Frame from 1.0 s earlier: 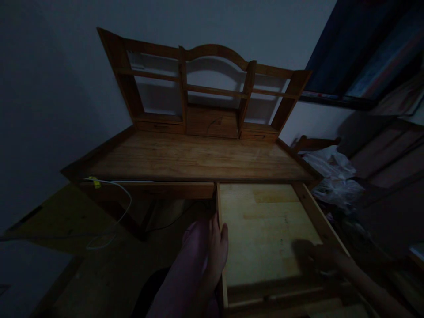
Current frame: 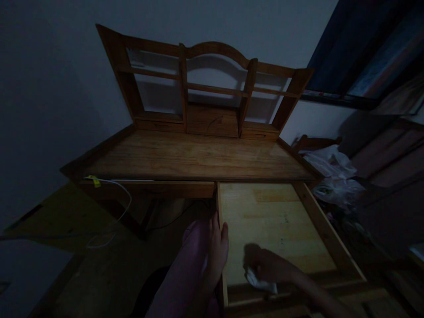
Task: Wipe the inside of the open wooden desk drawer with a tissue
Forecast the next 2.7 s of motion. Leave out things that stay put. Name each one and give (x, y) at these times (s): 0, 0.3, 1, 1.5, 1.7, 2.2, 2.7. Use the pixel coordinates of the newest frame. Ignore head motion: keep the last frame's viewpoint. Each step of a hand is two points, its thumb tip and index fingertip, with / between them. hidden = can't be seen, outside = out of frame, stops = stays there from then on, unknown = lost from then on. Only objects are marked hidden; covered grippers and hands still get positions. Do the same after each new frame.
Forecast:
crumpled white tissue: (260, 282) (244, 287) (243, 258) (233, 246) (233, 248) (232, 282) (236, 292)
right hand: (260, 274)/(251, 271) (247, 285)/(239, 288) (246, 255)/(243, 257) (237, 254)/(225, 250) (236, 262)/(223, 265) (238, 293)/(229, 302) (244, 291)/(229, 295)

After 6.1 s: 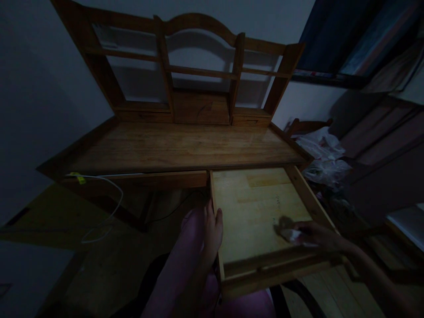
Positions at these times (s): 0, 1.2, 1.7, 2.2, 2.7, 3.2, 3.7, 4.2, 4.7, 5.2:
crumpled white tissue: (295, 236) (265, 259) (283, 220) (298, 196) (284, 207) (267, 214) (265, 223) (266, 224) (271, 224) (271, 226)
right hand: (300, 239)/(296, 236) (273, 271)/(266, 260) (288, 223)/(287, 225) (303, 202)/(294, 197) (291, 213)/(281, 205) (273, 218)/(269, 218) (270, 227)/(266, 226) (269, 230)/(266, 226) (268, 217)/(264, 219) unknown

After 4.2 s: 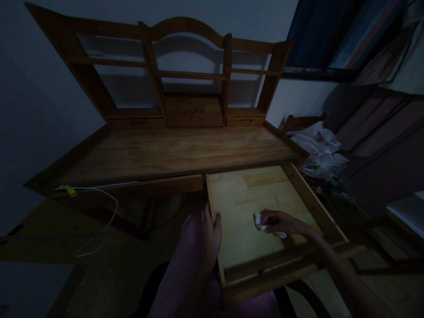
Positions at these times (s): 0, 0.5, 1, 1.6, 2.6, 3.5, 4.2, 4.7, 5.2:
crumpled white tissue: (264, 224) (270, 225) (270, 227) (271, 229) (276, 200) (256, 208) (265, 229) (267, 241) (270, 254)
right hand: (268, 231)/(264, 226) (266, 217)/(262, 219) unknown

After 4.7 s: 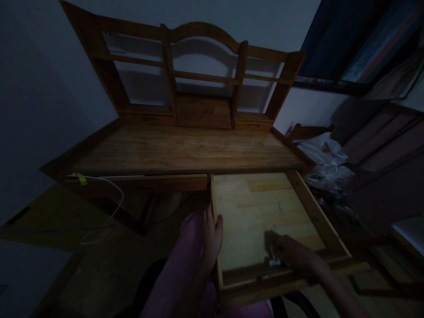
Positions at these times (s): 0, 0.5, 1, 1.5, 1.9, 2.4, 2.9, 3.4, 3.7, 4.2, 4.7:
crumpled white tissue: (268, 247) (270, 261) (265, 262) (264, 262) (264, 262) (263, 261) (258, 265) (247, 266) (241, 268) (230, 271) (231, 276)

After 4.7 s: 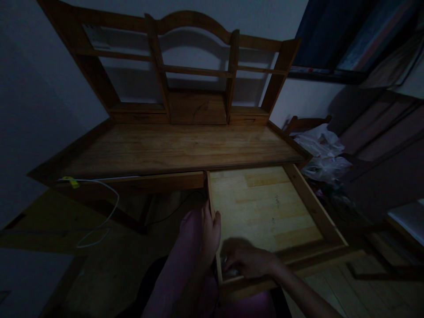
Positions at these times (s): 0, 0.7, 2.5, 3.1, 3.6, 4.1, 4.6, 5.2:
crumpled white tissue: (230, 270) (232, 265) hidden (289, 203) (276, 205) (276, 232) (291, 245) (318, 238)
right hand: (239, 274)/(222, 279) (245, 268)/(233, 276) (306, 238)/(303, 236) (300, 207)/(295, 206) (284, 211)/(276, 209) (280, 231)/(275, 236) (297, 250)/(291, 251) (314, 230)/(310, 229)

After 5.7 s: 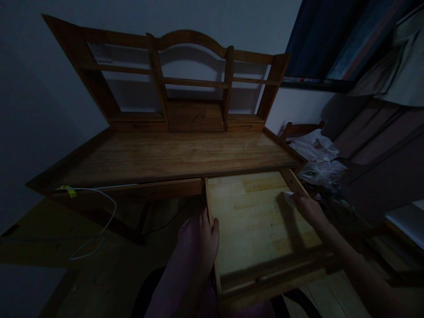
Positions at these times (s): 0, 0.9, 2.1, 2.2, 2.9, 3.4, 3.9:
crumpled white tissue: (290, 198) (272, 221) (255, 213) stops
right hand: (299, 202)/(292, 198) (275, 227)/(272, 229) (263, 222)/(255, 214) (263, 222)/(255, 214) (264, 220)/(259, 212) (264, 221)/(258, 213) (264, 223)/(257, 213)

